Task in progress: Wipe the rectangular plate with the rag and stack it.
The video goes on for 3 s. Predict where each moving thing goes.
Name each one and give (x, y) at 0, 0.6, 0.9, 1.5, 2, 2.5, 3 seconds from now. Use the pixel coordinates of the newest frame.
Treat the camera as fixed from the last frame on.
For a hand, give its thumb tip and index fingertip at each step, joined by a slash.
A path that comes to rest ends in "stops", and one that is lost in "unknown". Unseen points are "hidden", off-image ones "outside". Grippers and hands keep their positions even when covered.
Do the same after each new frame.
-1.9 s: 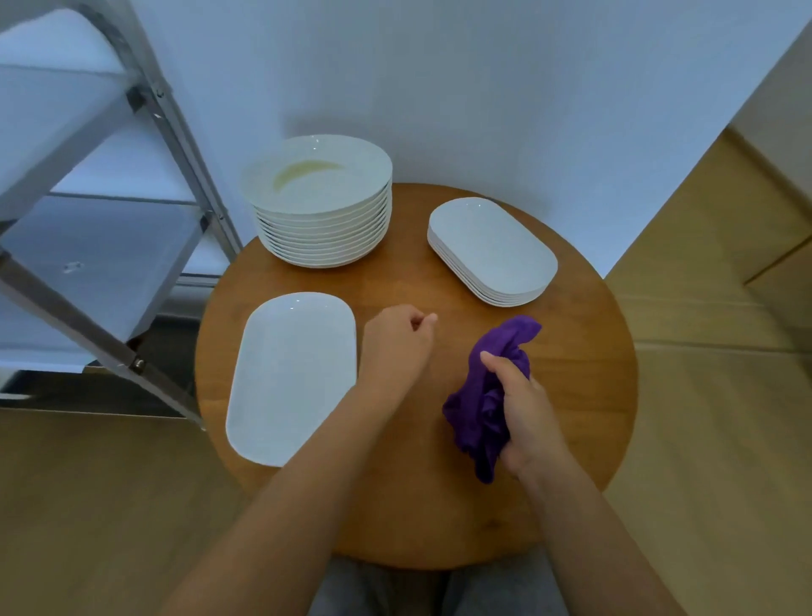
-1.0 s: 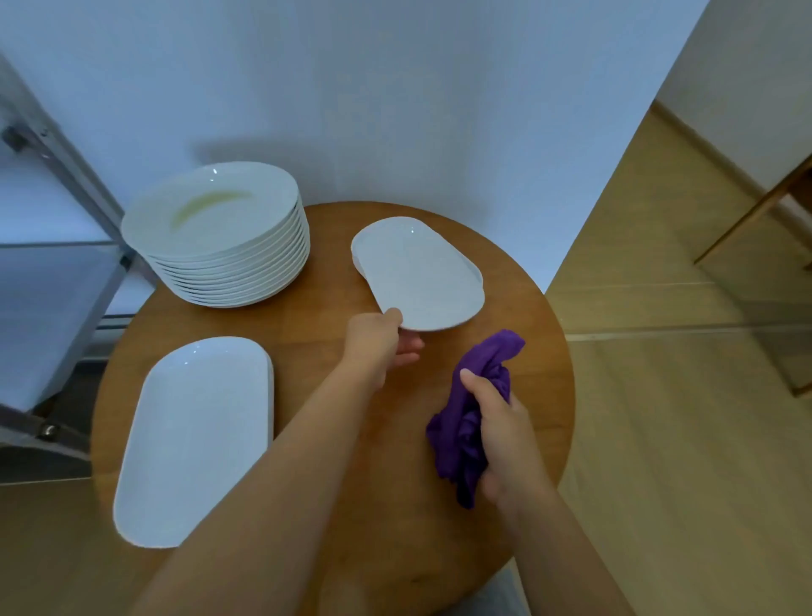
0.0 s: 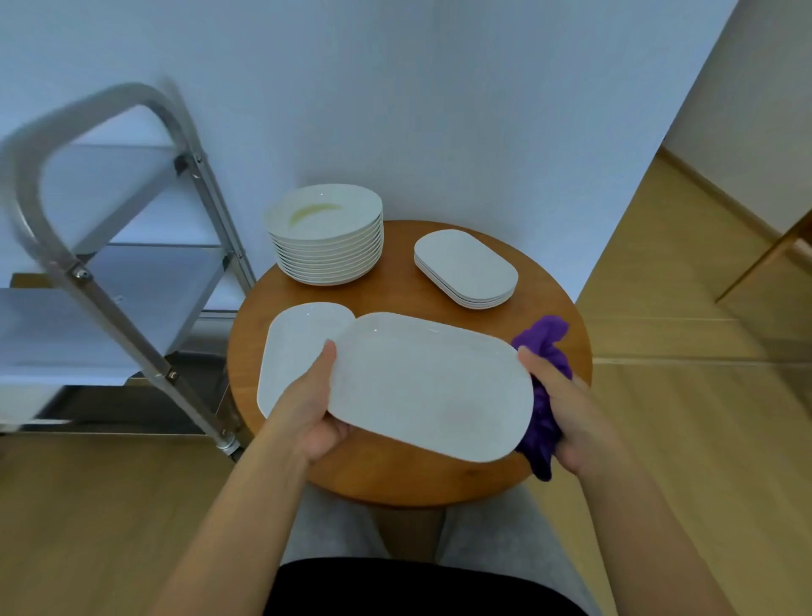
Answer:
purple rag: (542, 396) (472, 335) (373, 362) (415, 401) (466, 353) (428, 417) (483, 410)
white rectangular plate: (429, 386) (427, 373) (433, 385) (413, 368) (409, 406) (419, 491) (377, 386)
left hand: (340, 341)/(351, 345) (347, 340)/(366, 340) (319, 347)/(358, 347) (326, 344)/(331, 350) (330, 328)/(346, 350) (390, 355)/(413, 373) (286, 290)/(300, 295)
right hand: (508, 356)/(508, 354) (444, 342)/(481, 314) (354, 368)/(352, 343) (421, 439)/(408, 392) (509, 288)/(498, 315) (369, 381)/(362, 316) (444, 370)/(434, 356)

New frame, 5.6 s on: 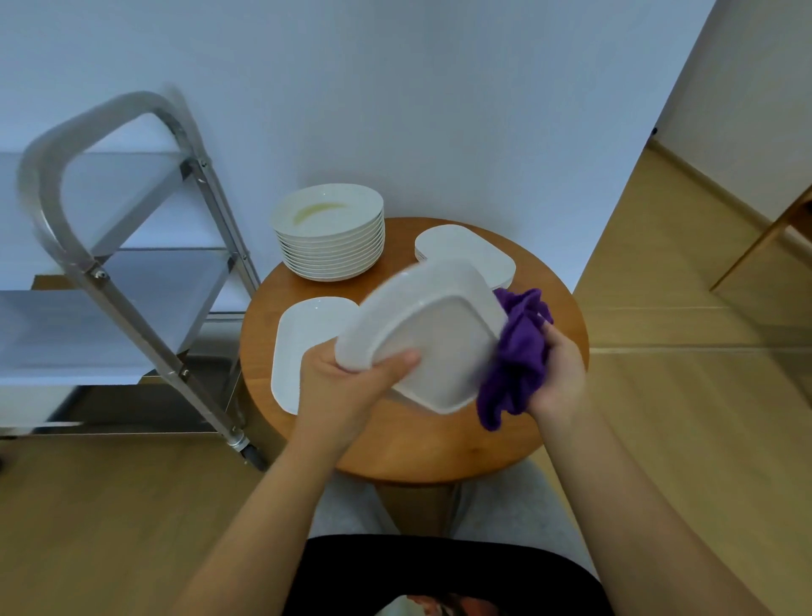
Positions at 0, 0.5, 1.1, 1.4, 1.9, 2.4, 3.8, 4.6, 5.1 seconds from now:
purple rag: (515, 356) (449, 346) (412, 381) (448, 386) (471, 410) (452, 350) (482, 355) (502, 355) (540, 423)
white rectangular plate: (428, 337) (411, 366) (387, 333) (393, 339) (402, 356) (369, 373) (314, 346) stops
white rectangular plate: (466, 253) (466, 253) (466, 253) (466, 253) (466, 253) (466, 253) (465, 251) (481, 276) (435, 372)
left hand: (417, 357)/(395, 312) (353, 302)/(386, 304) (308, 299)/(343, 296) (332, 292)/(359, 312) (424, 347)/(417, 323) (292, 368)/(294, 393) (465, 284)/(464, 306) (452, 313)/(465, 323) (351, 310)/(379, 321)
right hand: (523, 314)/(507, 312) (448, 283)/(447, 273) (402, 380)/(411, 333) (469, 327)/(474, 315) (457, 339)/(466, 327) (432, 304)/(444, 296) (486, 310)/(494, 308) (511, 298)/(516, 308) (498, 373)/(489, 367)

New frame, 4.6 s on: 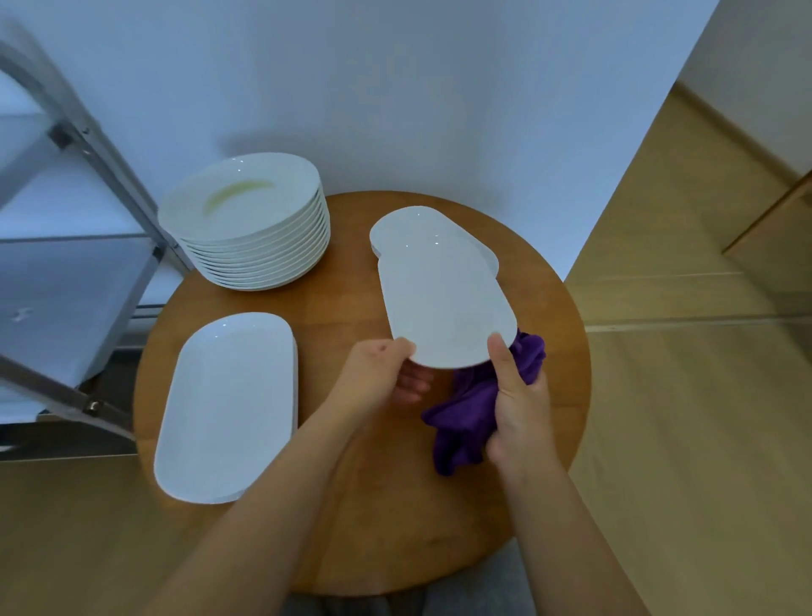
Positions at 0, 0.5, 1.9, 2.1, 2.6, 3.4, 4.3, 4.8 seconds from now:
purple rag: (475, 406) (522, 534) (269, 599) (322, 606) (312, 469) (308, 524) (405, 501) (435, 488)
white rectangular plate: (444, 298) (368, 466) (332, 482) (336, 504) (355, 513) outside (334, 500) (358, 474)
left hand: (409, 345)/(425, 360) (239, 378)/(293, 379) (156, 482)/(244, 460) (170, 473)/(263, 449) (203, 460)/(267, 435) (222, 507)/(249, 534) (210, 566)/(258, 501) outside/(312, 490)
right hand: (486, 334)/(497, 332) (461, 464)/(454, 435) outside outside (268, 495)/(282, 418) (249, 577)/(295, 472) (341, 499)/(374, 480) (395, 499)/(435, 458)

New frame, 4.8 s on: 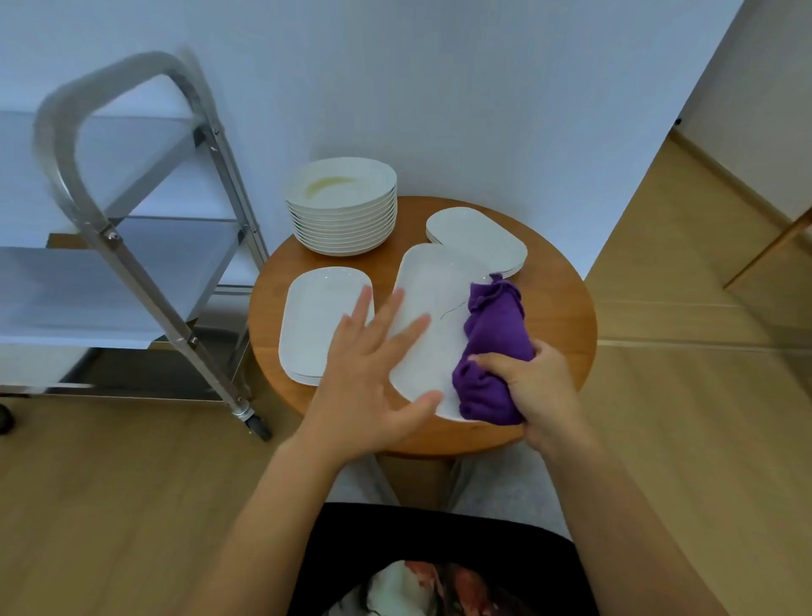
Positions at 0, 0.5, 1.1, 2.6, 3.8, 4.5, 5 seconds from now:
purple rag: (492, 349) (555, 315) (473, 331) (389, 326) (478, 304) (415, 407) (434, 367)
white rectangular plate: (447, 330) (428, 312) (451, 373) (432, 347) (435, 342) (383, 309) (338, 320)
left hand: (454, 389)/(438, 306) (434, 335)/(421, 316) (392, 310)/(426, 318) (342, 304)/(379, 302) (378, 309)/(396, 312) (321, 293)/(343, 295) (300, 304)/(307, 304)
right hand: (467, 352)/(492, 334) (539, 312)/(537, 302) (449, 282)/(462, 275) (371, 331)/(381, 274) (470, 262)/(486, 238) (403, 389)/(414, 401) (435, 328)/(438, 344)

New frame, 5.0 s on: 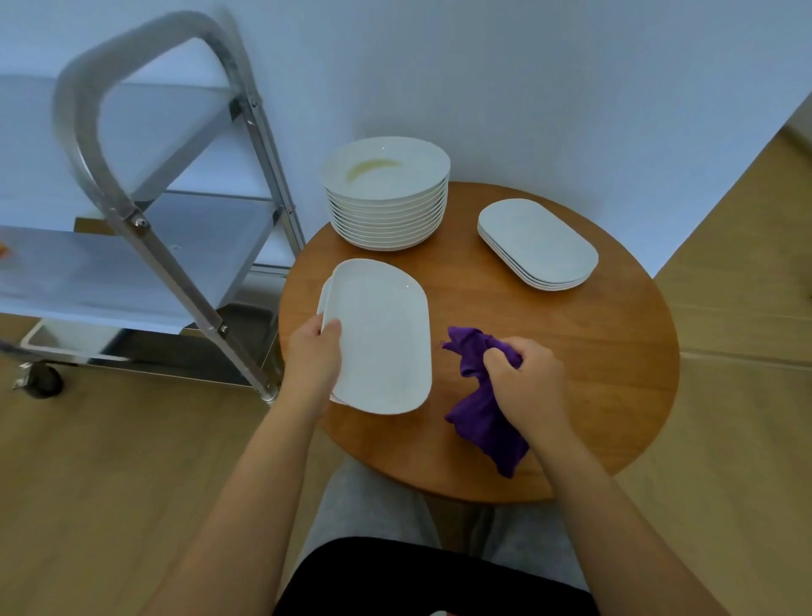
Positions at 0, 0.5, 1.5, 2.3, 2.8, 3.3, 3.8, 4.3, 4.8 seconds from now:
purple rag: (485, 400) (468, 407) (564, 363) (599, 359) (656, 468) (587, 365) (437, 384) (455, 428) (502, 405)
white rectangular plate: (377, 335) (364, 332) (353, 322) stops
white rectangular plate: (538, 240) (538, 240) (554, 226) (585, 262) (532, 404) (534, 430) (565, 472) (555, 431) (545, 435)
left hand: (335, 313)/(343, 312) (318, 328)/(312, 328) (536, 271)/(540, 299) (526, 310)/(539, 326) (413, 294)/(447, 316) (410, 338)/(436, 337) (389, 370)/(438, 350) (421, 360)/(421, 352) (412, 348)/(428, 334)
right hand: (489, 353)/(492, 374) (469, 361)/(468, 378) (572, 328)/(568, 335) (632, 304)/(615, 313) (602, 412)/(580, 409) (584, 351)/(603, 335) (405, 390)/(405, 343) (447, 459)/(441, 416) (487, 452)/(504, 403)

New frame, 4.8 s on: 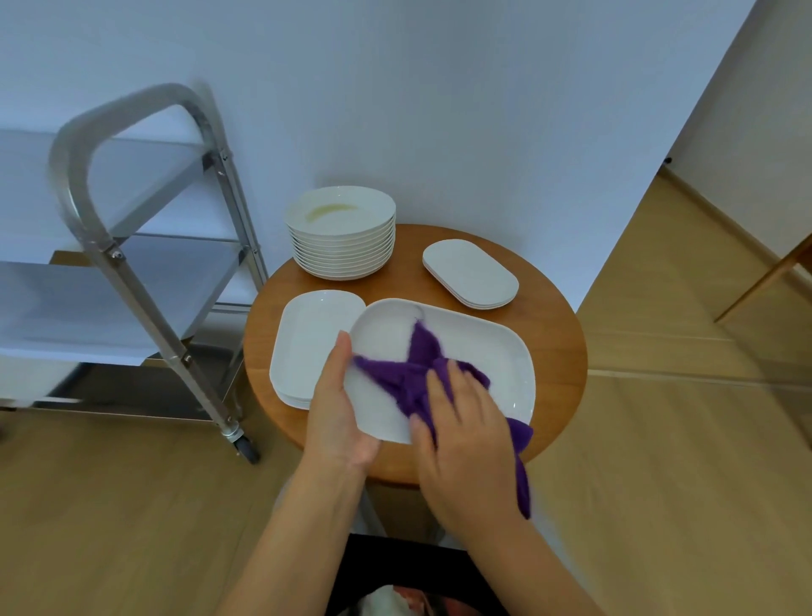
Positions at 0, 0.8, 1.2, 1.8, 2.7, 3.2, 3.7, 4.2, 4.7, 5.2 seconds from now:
purple rag: (429, 384) (461, 356) (385, 364) (486, 414) (460, 381) (514, 343) (510, 356) (487, 380) (472, 398) (448, 402)
white rectangular plate: (439, 373) (418, 365) (437, 350) (432, 350) (435, 410) (418, 365) (423, 360) (429, 369) (404, 342) (422, 333)
left hand: (354, 334)/(371, 332) (334, 319)/(348, 318) (352, 322)/(376, 333) (390, 364)/(376, 328) (409, 410)/(425, 362) (362, 380)/(381, 314) (385, 370)/(370, 320) (367, 319)/(388, 316) (377, 301)/(386, 291) (385, 315)/(410, 320)
right hand: (417, 420)/(432, 383) (427, 388)/(475, 334) (381, 407)/(383, 359) (480, 335)/(472, 336) (423, 386)/(399, 330) (492, 349)/(468, 296) (499, 327)/(514, 312) (461, 361)/(462, 327) (454, 371)/(496, 341) (447, 377)/(497, 356)

